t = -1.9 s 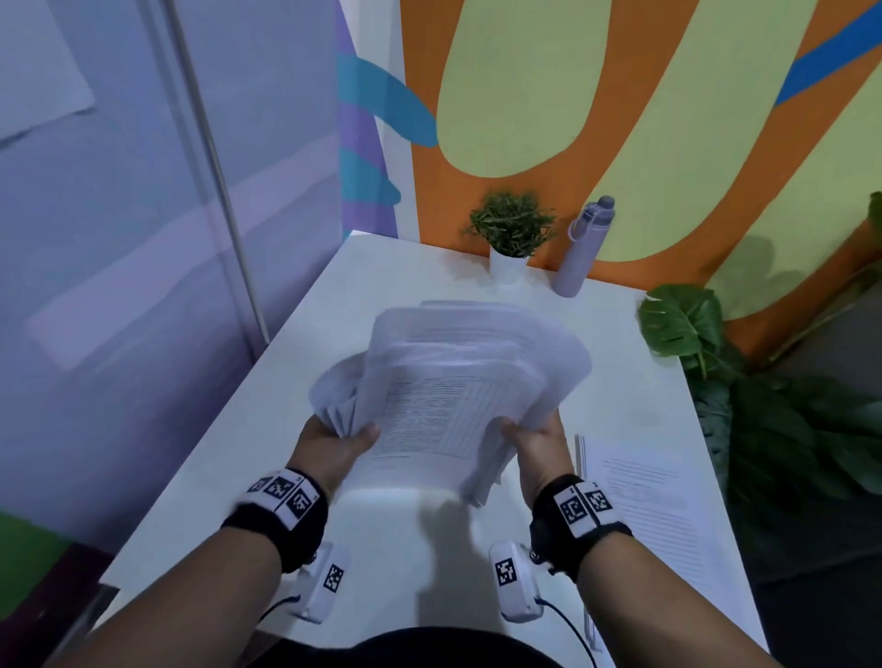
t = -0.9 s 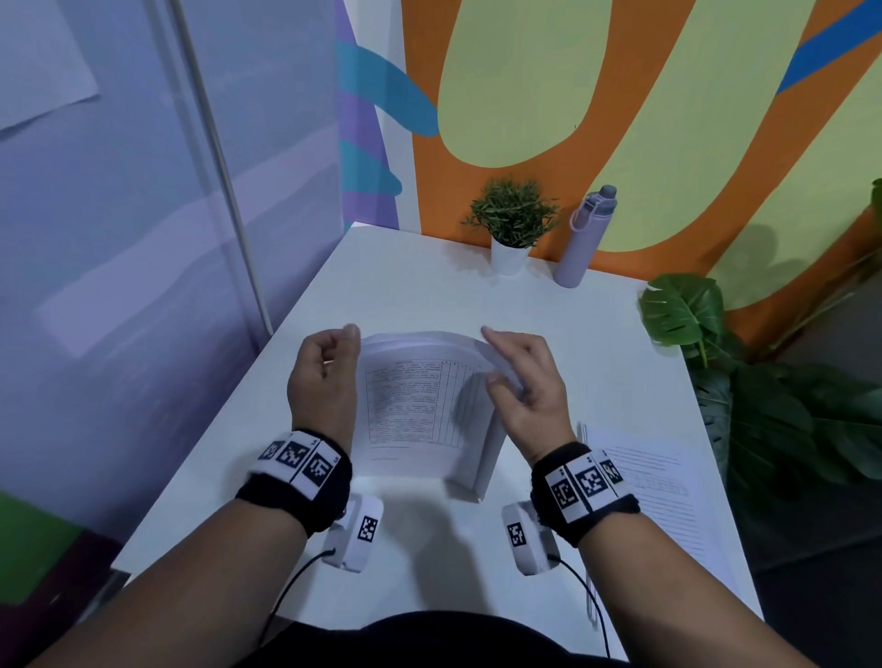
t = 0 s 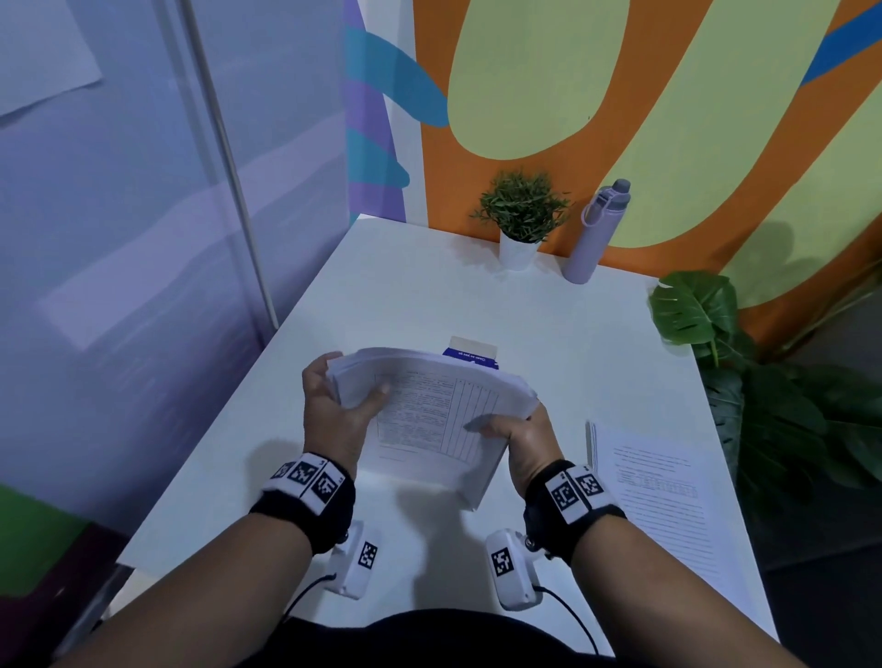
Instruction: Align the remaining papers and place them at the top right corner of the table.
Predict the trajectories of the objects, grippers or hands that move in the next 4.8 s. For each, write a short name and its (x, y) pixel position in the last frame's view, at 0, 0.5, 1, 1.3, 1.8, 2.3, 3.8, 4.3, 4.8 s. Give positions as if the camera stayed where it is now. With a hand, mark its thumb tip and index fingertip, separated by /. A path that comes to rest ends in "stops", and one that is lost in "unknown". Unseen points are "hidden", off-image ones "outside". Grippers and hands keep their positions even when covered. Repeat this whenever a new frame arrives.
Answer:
stack of papers with printed table: (430, 420) (434, 417) (429, 415) (438, 403) (458, 416) (479, 458) (463, 407) (462, 414) (468, 411)
stack of papers with printed text: (661, 507) (661, 507) (661, 507) (661, 507) (661, 507) (659, 531) hidden hidden hidden
left hand: (386, 387)/(343, 355) (346, 345)/(345, 330) (364, 391)/(358, 367) (376, 387)/(375, 373) (395, 400)/(397, 386) (422, 431)/(419, 414) (400, 408)/(393, 374) (413, 430)/(398, 385) (410, 387)/(403, 369)
right hand: (477, 434)/(475, 389) (498, 410)/(504, 364) (495, 403)/(496, 369) (508, 400)/(512, 363) (558, 454)/(562, 407) (693, 593)/(732, 571) (529, 425)/(529, 388) (523, 452)/(513, 394) (546, 399)/(554, 350)

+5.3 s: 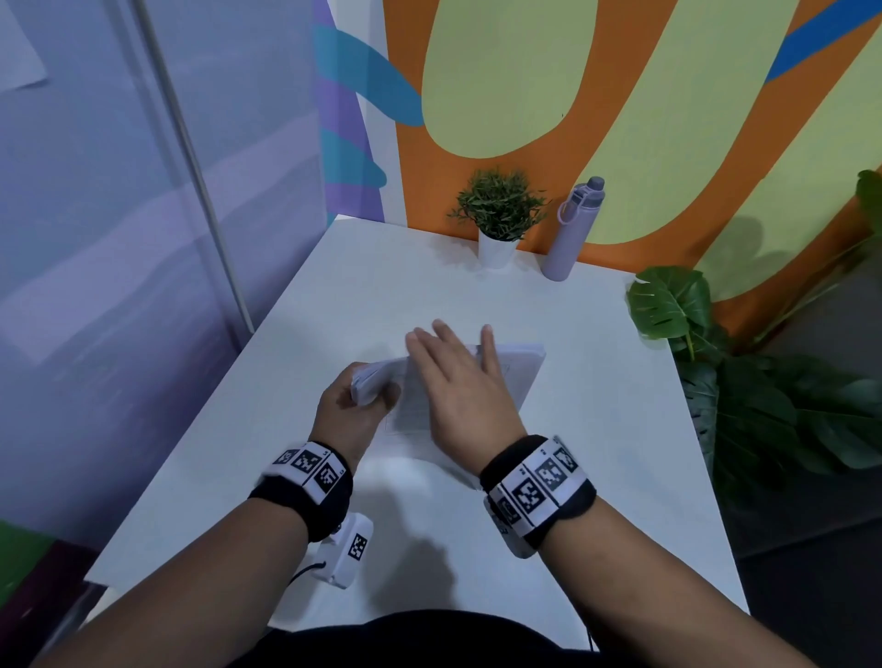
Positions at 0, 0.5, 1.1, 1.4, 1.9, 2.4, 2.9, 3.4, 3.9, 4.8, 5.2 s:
stack of papers with printed table: (420, 404) (440, 405) (446, 409) (450, 411) (449, 411) (430, 384) (429, 382) (420, 368) (432, 365) (439, 406) (444, 416)
left hand: (396, 384)/(390, 372) (390, 377)/(383, 367) (366, 333)/(376, 334) (397, 364)/(371, 343) (394, 391)/(379, 375) (375, 359)/(361, 340) (374, 390)/(373, 381) (365, 373)/(361, 370) (377, 376)/(366, 370) (375, 428)/(373, 402) (383, 414)/(368, 386)
right hand: (451, 389)/(417, 342) (524, 353)/(524, 325) (509, 399)/(518, 364) (509, 398)/(525, 361) (509, 418)/(522, 377) (500, 386)/(505, 370) (507, 375)/(500, 380) (493, 377)/(490, 380) (510, 381)/(523, 399) (495, 423)/(487, 385) (502, 400)/(524, 349)

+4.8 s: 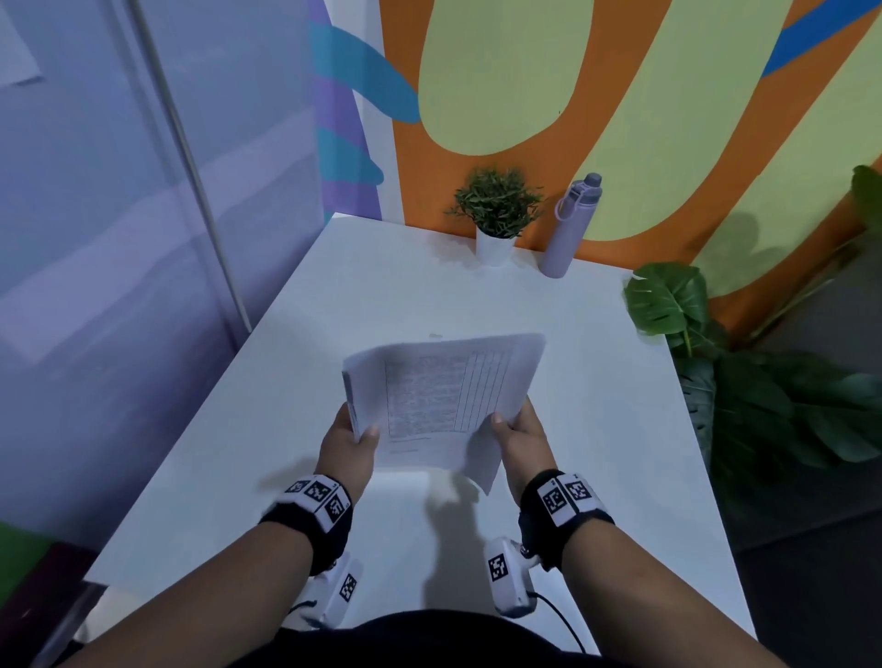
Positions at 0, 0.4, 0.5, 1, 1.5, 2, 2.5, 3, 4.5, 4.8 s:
stack of papers with printed table: (438, 404) (443, 413) (439, 410) (443, 409) (444, 415) (421, 377) (420, 353) (417, 348) (408, 349) (422, 357)
left hand: (374, 425)/(372, 399) (382, 412)/(366, 383) (378, 395)/(364, 368) (376, 387)/(380, 372) (380, 387)/(380, 376) (354, 336)/(345, 328) (358, 385)/(358, 366) (340, 355)/(333, 347) (342, 365)/(348, 360) (371, 392)/(362, 371)
right hand: (494, 419)/(485, 382) (501, 397)/(522, 346) (510, 383)/(518, 322) (508, 401)/(518, 364) (504, 396)/(516, 366) (488, 403)/(485, 394) (509, 354)/(484, 357) (506, 358)/(487, 356) (493, 378)/(495, 392) (507, 383)/(506, 399)

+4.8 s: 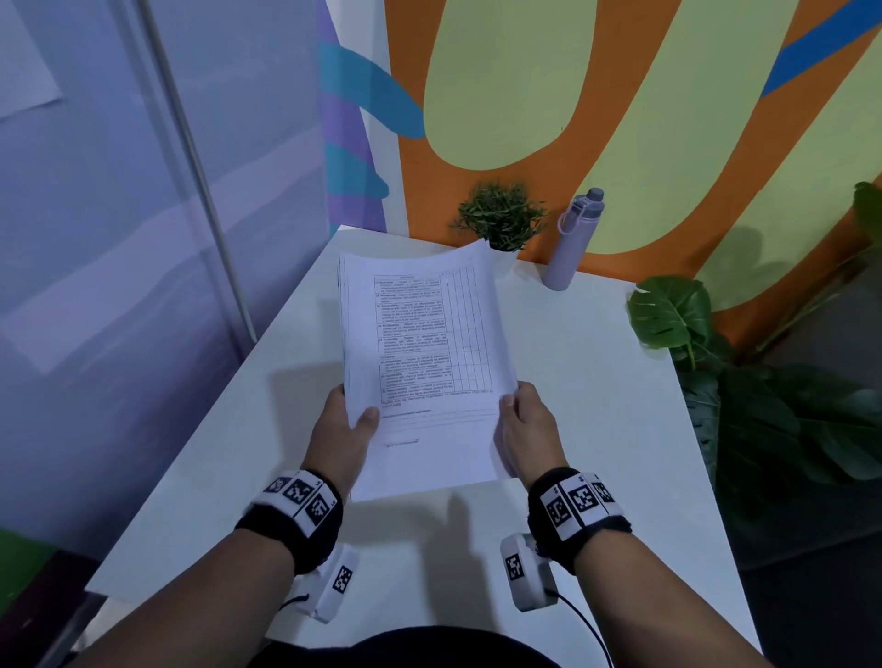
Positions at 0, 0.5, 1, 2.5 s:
stack of papers with printed table: (425, 369) (413, 352) (411, 351) (540, 343)
left hand: (373, 404)/(365, 382) (357, 393)/(350, 368) (365, 390)/(355, 371) (360, 465)/(355, 440)
right hand: (508, 395)/(508, 411) (511, 386)/(499, 379) (458, 407)/(448, 403) (551, 396)/(549, 394)

